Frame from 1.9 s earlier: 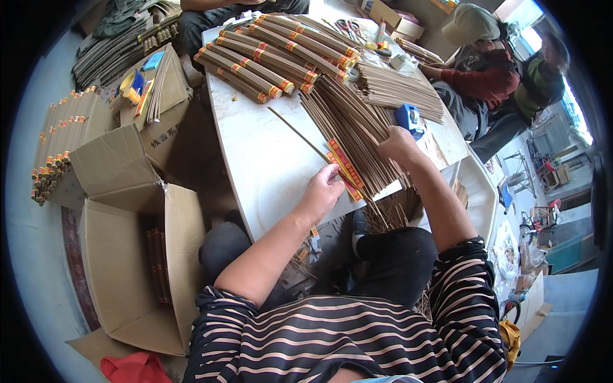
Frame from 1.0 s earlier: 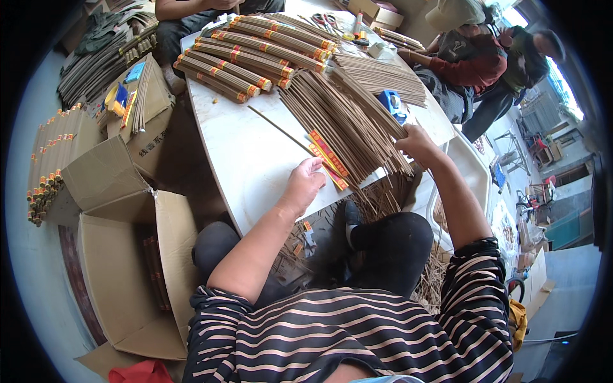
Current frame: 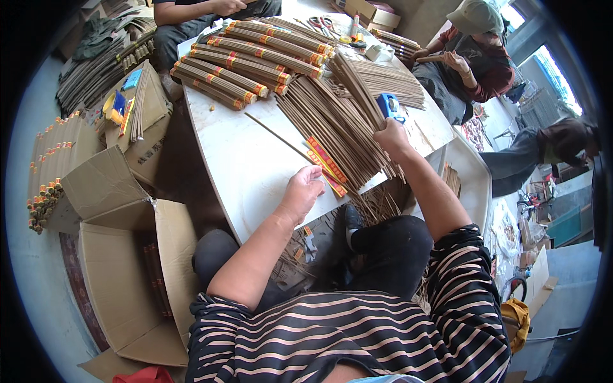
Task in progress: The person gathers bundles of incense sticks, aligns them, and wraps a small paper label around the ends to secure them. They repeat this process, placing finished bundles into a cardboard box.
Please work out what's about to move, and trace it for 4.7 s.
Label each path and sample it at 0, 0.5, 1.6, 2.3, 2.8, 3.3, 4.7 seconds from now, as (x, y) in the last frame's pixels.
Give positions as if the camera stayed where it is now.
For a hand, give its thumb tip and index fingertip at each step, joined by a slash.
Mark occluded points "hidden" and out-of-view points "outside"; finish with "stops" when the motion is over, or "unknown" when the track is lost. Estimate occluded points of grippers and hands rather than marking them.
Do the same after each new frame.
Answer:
bundle of brown incense sticks: (369, 109) (393, 127) (251, 141) (235, 144) (278, 254) (293, 257) (296, 260)
left hand: (323, 182)/(321, 170) (347, 192)/(336, 163) (289, 135)/(281, 113) (263, 122)/(253, 127) (239, 170)/(242, 183) (282, 226)/(282, 215) (275, 241)/(282, 219)
right hand: (378, 134)/(382, 128) (406, 188)/(406, 179) (248, 184)/(244, 168) (245, 196)/(254, 187) (305, 296)/(304, 291) (314, 290)/(300, 289) (336, 278)/(299, 279)

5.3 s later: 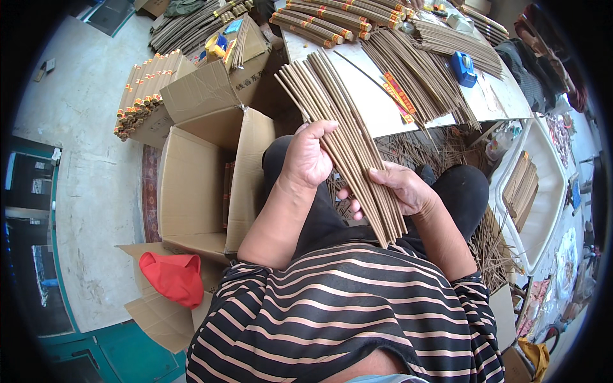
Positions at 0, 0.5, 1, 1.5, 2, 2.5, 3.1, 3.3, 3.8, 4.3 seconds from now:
bundle of brown incense sticks: (347, 146) (318, 99) (329, 64) (321, 97) (322, 112) (329, 121) (326, 122) (326, 115) (336, 64) (323, 84)
left hand: (330, 120)/(346, 113) (328, 75)/(320, 67) (353, 66)/(346, 59) (317, 54)/(314, 68) (312, 61)/(316, 81) (312, 69)/(317, 86) (313, 70)/(315, 89) (320, 67)/(317, 82) (364, 74)/(351, 79) (322, 52)/(320, 70)
right hand: (372, 168)/(347, 169) (340, 159)/(338, 146) (322, 105)/(320, 94) (323, 140)/(333, 142) (329, 154)/(339, 155) (333, 164)/(340, 172) (330, 169)/(341, 167) (333, 160)/(344, 161) (332, 110)/(332, 106) (331, 125)/(343, 134)

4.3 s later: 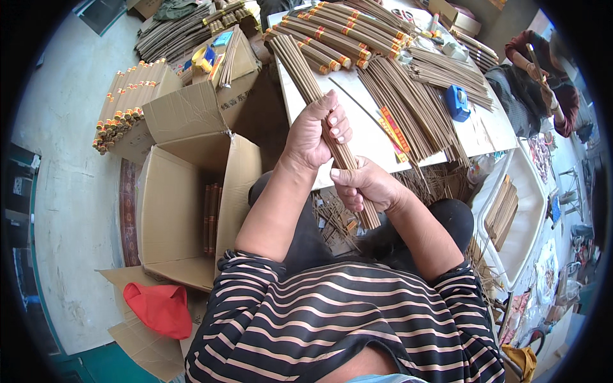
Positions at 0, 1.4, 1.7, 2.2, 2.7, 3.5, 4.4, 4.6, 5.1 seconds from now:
bundle of brown incense sticks: (328, 127) (330, 155) (326, 154) (324, 151) (325, 151) (293, 147) (319, 147) stops
single incense stick: hidden hidden hidden hidden hidden hidden (423, 116) (394, 146) (316, 128)
left hand: (330, 91)/(326, 111) (329, 114)/(323, 131) (325, 115)/(322, 132) (322, 115)/(319, 132) (327, 120)/(326, 133) (269, 108)/(271, 130) (305, 108)/(309, 127) (307, 110)/(313, 127) (304, 113)/(316, 124)
right hand: (333, 173)/(344, 182) (335, 199)/(344, 201) (333, 197)/(343, 198) (333, 196)/(343, 198) (341, 190)/(354, 189) (392, 193)/(396, 194) (441, 146)/(445, 149) (405, 181)/(405, 182) (355, 183)/(356, 172)

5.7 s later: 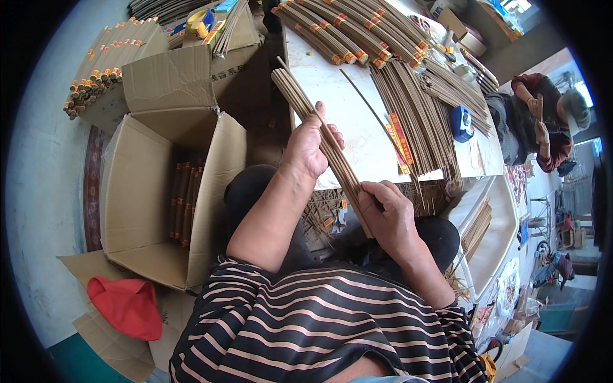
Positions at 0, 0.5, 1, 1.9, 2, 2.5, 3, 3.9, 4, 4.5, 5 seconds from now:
bundle of brown incense sticks: (329, 148) (328, 148) (324, 146) (324, 140) (325, 137) (379, 105) (338, 120) (308, 130) (314, 130) (326, 131) (324, 131)
single incense stick: (387, 131) (387, 131) (387, 131) (387, 131) (387, 131) (387, 131) (387, 131) (387, 131) (387, 131) (386, 122) (339, 113)
left hand: (318, 102)/(325, 116) (309, 100)/(323, 123) (325, 108)/(320, 118) (331, 100)/(327, 119) (339, 100)/(333, 118) (403, 130)/(388, 132) (344, 73)/(334, 97) (303, 84)/(298, 105) (307, 84)/(304, 105) (320, 86)/(319, 109) (319, 88)/(324, 110)
right hand: (363, 196)/(364, 185) (361, 196)/(362, 178) (356, 193)/(358, 170) (333, 209)/(340, 205) (334, 206)/(341, 200) (342, 143)/(348, 121) (333, 184)/(344, 182) (384, 185)/(383, 184) (400, 162)/(403, 163) (403, 146)/(408, 150) (368, 168)/(366, 151)

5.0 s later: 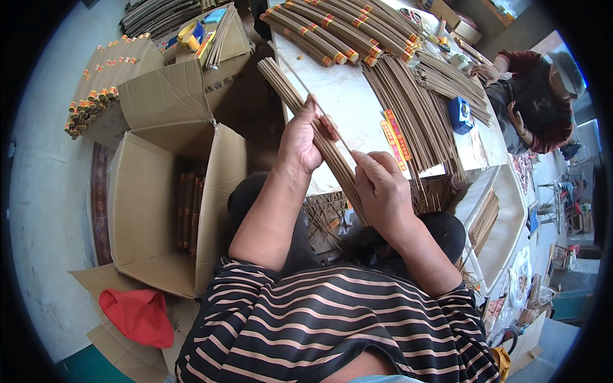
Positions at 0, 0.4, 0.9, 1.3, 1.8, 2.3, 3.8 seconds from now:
bundle of brown incense sticks: (317, 136) (316, 135) (310, 132) (350, 74) (355, 102) (344, 151) (355, 91)
left hand: (308, 94)/(315, 115) (303, 92)/(313, 114) (317, 98)/(311, 113) (370, 101)/(361, 106) (389, 134)/(376, 136) (348, 67)/(340, 94) (401, 83)/(389, 92)
right hand: (362, 170)/(359, 154) (352, 177)/(348, 159) (358, 180)/(352, 164) (394, 190)/(391, 181) (370, 190)/(372, 164) (352, 207)/(359, 201) (330, 136)/(336, 132)

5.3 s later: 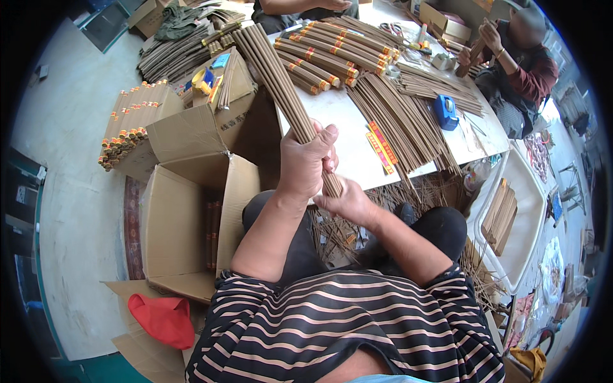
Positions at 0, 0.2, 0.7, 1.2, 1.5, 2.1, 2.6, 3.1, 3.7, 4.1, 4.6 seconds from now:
bundle of brown incense sticks: (297, 117) (281, 119) (380, 182) (383, 197) (378, 186) (327, 177) (319, 176) (320, 180) (320, 182) (321, 188) (324, 188)
red and yellow paper label: (380, 153) (380, 153) (380, 153) (380, 153) (380, 153) (380, 153) (380, 153) (380, 153) (368, 147) (353, 174) (353, 177)
red and yellow paper label: (383, 143) (383, 143) (383, 143) (383, 143) (383, 143) (383, 143) (378, 132) (388, 132) (396, 140) stops
left hand: (334, 129)/(319, 134) (327, 129)/(309, 136) (375, 208)/(366, 202) (383, 226)/(378, 213) (371, 212)/(362, 193) (341, 204)/(332, 204) (334, 199)/(326, 200) (337, 201)/(330, 202) (337, 200)/(330, 201) (340, 202)/(333, 200) (343, 196)/(336, 197)
right hand: (318, 202)/(319, 190) (349, 209)/(347, 200) (392, 135)/(395, 152) (400, 153)/(400, 165) (372, 156)/(379, 171) (387, 125)/(394, 123) (383, 137)/(389, 138) (383, 140)/(391, 139) (376, 162)/(384, 154) (368, 189)/(382, 166) (366, 193)/(367, 182)

